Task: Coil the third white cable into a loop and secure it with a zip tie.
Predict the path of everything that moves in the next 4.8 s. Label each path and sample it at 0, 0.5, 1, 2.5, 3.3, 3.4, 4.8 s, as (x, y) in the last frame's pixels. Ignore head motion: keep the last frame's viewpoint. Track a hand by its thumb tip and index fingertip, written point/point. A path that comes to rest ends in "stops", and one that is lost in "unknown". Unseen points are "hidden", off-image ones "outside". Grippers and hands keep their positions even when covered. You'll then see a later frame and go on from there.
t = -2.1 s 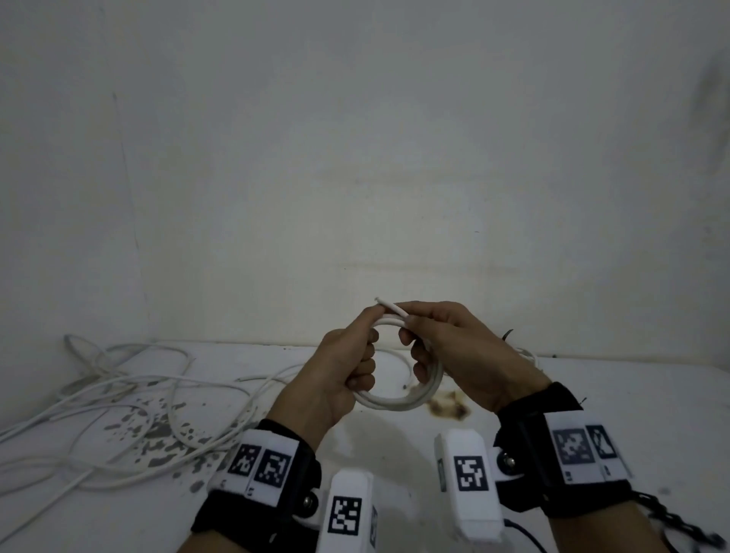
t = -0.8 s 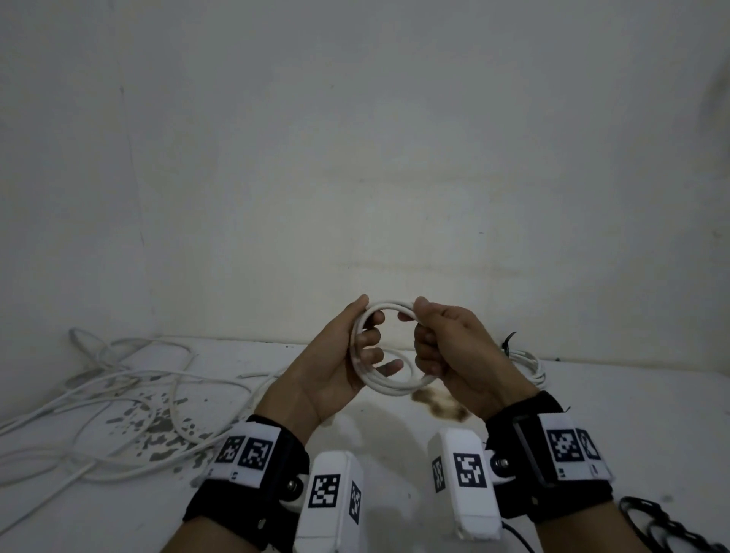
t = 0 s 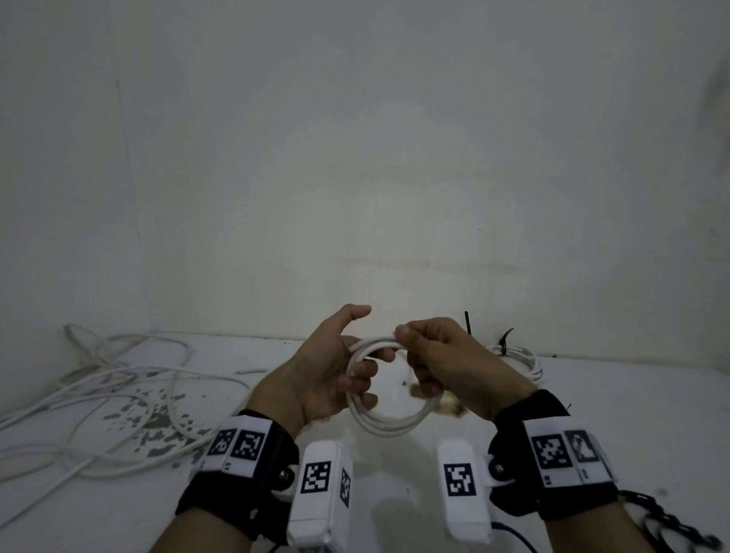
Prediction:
white cable (third coil): (391, 385) (402, 377) (444, 403) (589, 452) (449, 423) (416, 408) (347, 371)
black zip tie: hidden hidden hidden (729, 492) (466, 360) (433, 355) (380, 333)
left hand: (371, 314)/(386, 358) (380, 320)/(384, 345) (429, 345)/(430, 373) (571, 388)/(573, 415) (433, 360)/(443, 386) (407, 352)/(406, 368) (368, 325)/(380, 333)
right hand: (399, 323)/(400, 354) (409, 315)/(405, 337) (518, 328)/(512, 360) (718, 425)/(717, 450) (463, 383)/(465, 380) (432, 380)/(433, 378) (386, 314)/(377, 301)

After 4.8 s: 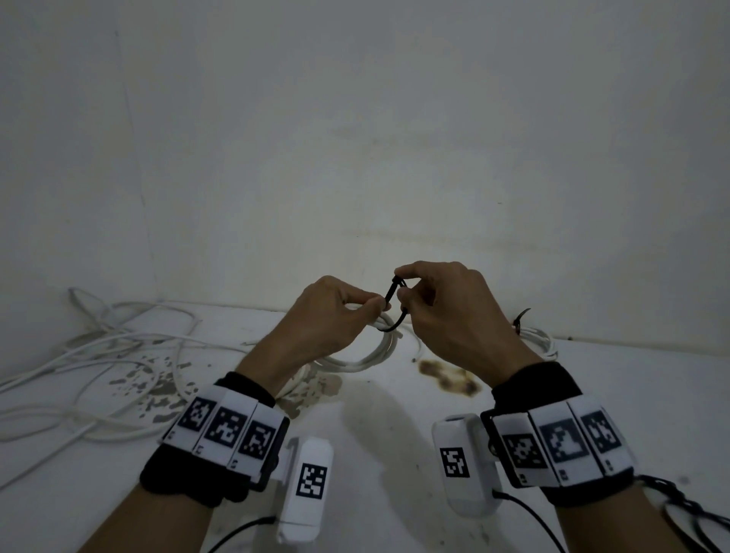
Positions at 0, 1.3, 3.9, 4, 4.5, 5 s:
white cable (third coil): (358, 344) (361, 317) (339, 326) (364, 322) (396, 321) (421, 337)
black zip tie: (395, 306) (397, 313) hidden (362, 274) (387, 258) (422, 285)
left hand: (382, 297)/(394, 305) (387, 295)/(385, 322) (333, 264)/(335, 300) (339, 269)/(343, 300) (357, 274)/(382, 302) (378, 345)/(388, 347)
right hand: (402, 286)/(392, 271) (398, 298)/(391, 297) (348, 257)/(349, 287) (386, 255)/(388, 286) (413, 321)/(414, 308) (433, 344)/(435, 345)

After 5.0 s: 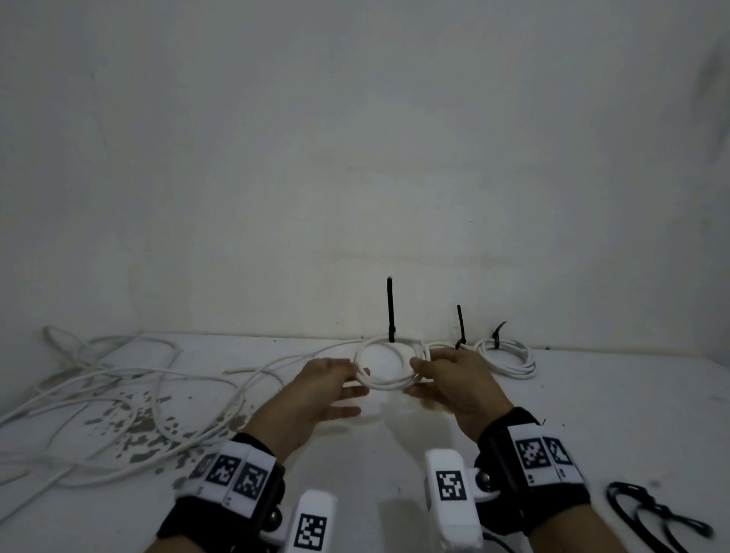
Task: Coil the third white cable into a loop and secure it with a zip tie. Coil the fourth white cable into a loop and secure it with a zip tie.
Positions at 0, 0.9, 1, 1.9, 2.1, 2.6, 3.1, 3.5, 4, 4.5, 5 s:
white cable (third coil): (390, 364) (400, 345) (399, 344) (326, 353) (326, 353) (340, 354) (391, 346) (384, 344) hidden hidden hidden
black zip tie: (391, 311) (412, 319) (412, 318) (333, 319) (333, 319) (341, 325) (392, 319) stops
white cable (fourth coil): (253, 376) (253, 376) (253, 376) (208, 340) (203, 289) (251, 312) (237, 307) (260, 302) (257, 223) (305, 161) (316, 233)
left hand: (357, 369)/(368, 370) (372, 347)/(376, 354) (375, 345)/(377, 346) (204, 334)/(209, 336) (207, 287)/(210, 288) (244, 310)/(247, 306) (220, 314)/(219, 322) (254, 305)/(255, 301) (225, 266)/(229, 273) (176, 285)/(144, 312) (214, 248)/(231, 266)
right hand: (411, 364)/(414, 365) (416, 362)/(419, 362) (419, 361)/(419, 361) (319, 390)/(335, 390) (297, 378)/(309, 359) (351, 377)/(354, 365) (396, 355)/(408, 349) (349, 351)/(369, 331) (278, 227)/(281, 255) (345, 197)/(347, 219) (342, 235)/(409, 163)

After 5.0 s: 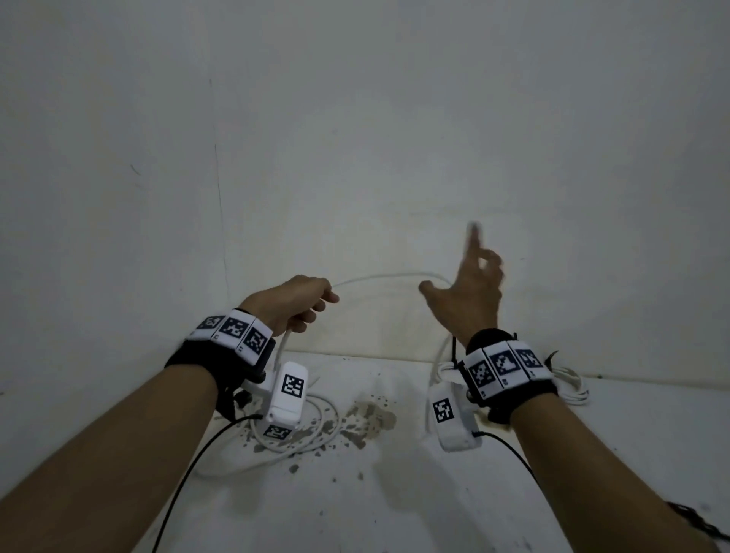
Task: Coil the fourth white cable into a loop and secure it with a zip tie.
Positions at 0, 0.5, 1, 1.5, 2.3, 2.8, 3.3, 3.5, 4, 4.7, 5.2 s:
white cable (fourth coil): (394, 275) (398, 257) (393, 370) (424, 362) (444, 352) (418, 352) (431, 363) (454, 351) (452, 367) (412, 346) (399, 353)
left hand: (323, 289)/(334, 302) (347, 304)/(333, 326) (357, 305)/(371, 303) (421, 333)/(440, 345) (387, 315)/(372, 350) (375, 306)/(399, 351) (420, 315)/(408, 351) (446, 323)/(429, 355) (430, 340)/(406, 357) (365, 321)/(349, 345) (346, 333)/(324, 353)
right hand: (420, 281)/(475, 225) (432, 275)/(426, 285) (404, 377)/(422, 396) (411, 380)/(427, 386) (466, 349)/(466, 377) (421, 350)/(408, 336) (432, 353)/(442, 355) (469, 346)/(478, 333) (513, 330)/(529, 329) (488, 321)/(507, 340) (481, 329)/(507, 352)

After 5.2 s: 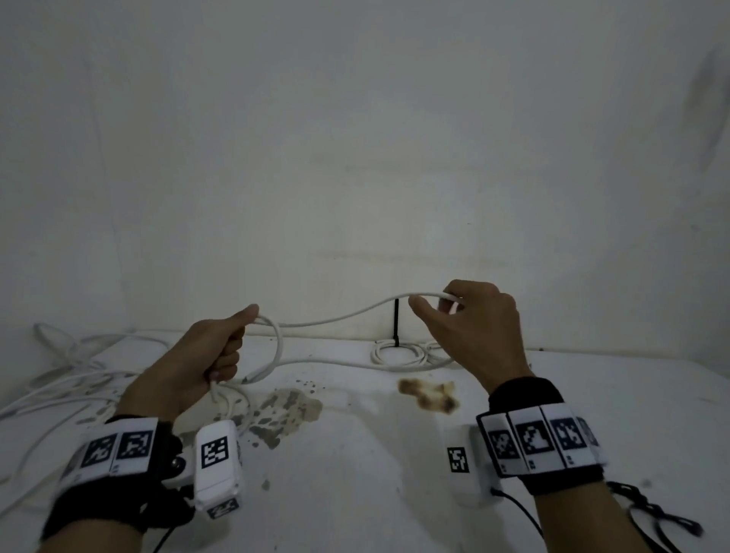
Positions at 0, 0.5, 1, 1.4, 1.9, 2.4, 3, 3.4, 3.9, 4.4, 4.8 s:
white cable (fourth coil): (319, 328) (304, 315) (281, 326) (283, 318) (314, 338) (359, 351) (365, 356) (345, 335) (347, 325) (364, 339) (360, 339)
left hand: (254, 306)/(221, 330) (222, 293)/(210, 326) (216, 286)/(225, 304) (241, 272)/(256, 294) (313, 281)/(331, 318) (361, 288)/(360, 342) (379, 311)/(359, 343) (332, 285)/(306, 321) (320, 281)/(307, 317) (335, 288)/(341, 327) (328, 289)/(346, 332)
right hand: (418, 296)/(447, 323) (382, 299)/(376, 307) (293, 379)/(306, 390) (281, 378)/(308, 402) (321, 305)/(323, 338) (389, 273)/(375, 298) (404, 279)/(402, 279) (393, 297)/(395, 305) (431, 303)/(419, 321) (388, 320)/(375, 339) (356, 302)/(371, 334)

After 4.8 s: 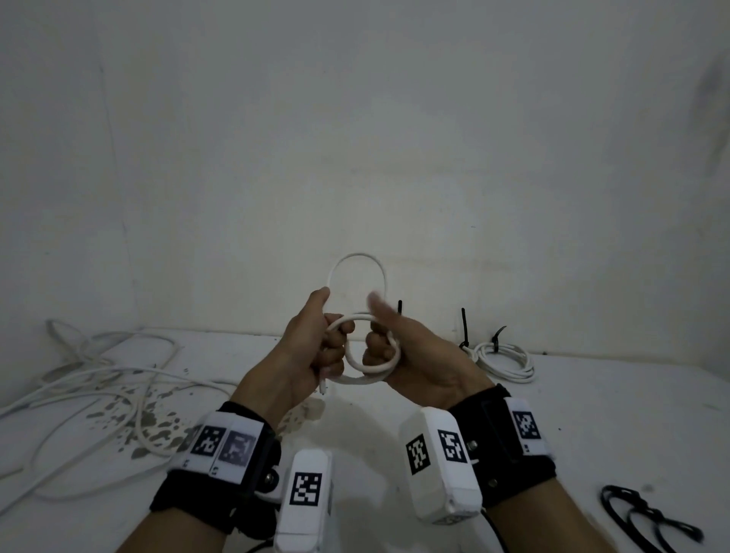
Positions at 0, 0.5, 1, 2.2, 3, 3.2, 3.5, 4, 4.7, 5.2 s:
white cable (fourth coil): (362, 339) (355, 342) (315, 333) (314, 330) (360, 355) (359, 352) (348, 348) (347, 346) (352, 337) (331, 325)
left hand: (331, 290)/(349, 332) (326, 278)/(331, 331) (281, 299)/(279, 325) (289, 285)/(306, 309) (360, 298)/(360, 335) (356, 297)/(345, 332) (345, 276)/(331, 326) (346, 276)/(331, 324) (348, 278)/(323, 314) (323, 273)/(295, 303)
right hand: (358, 303)/(373, 334) (374, 367)/(384, 342) (429, 333)/(412, 324) (313, 332)/(319, 355) (374, 297)/(400, 298) (366, 303)/(423, 282) (392, 301)/(390, 308) (354, 335)/(360, 336) (358, 334)/(347, 327) (364, 316)/(391, 359)

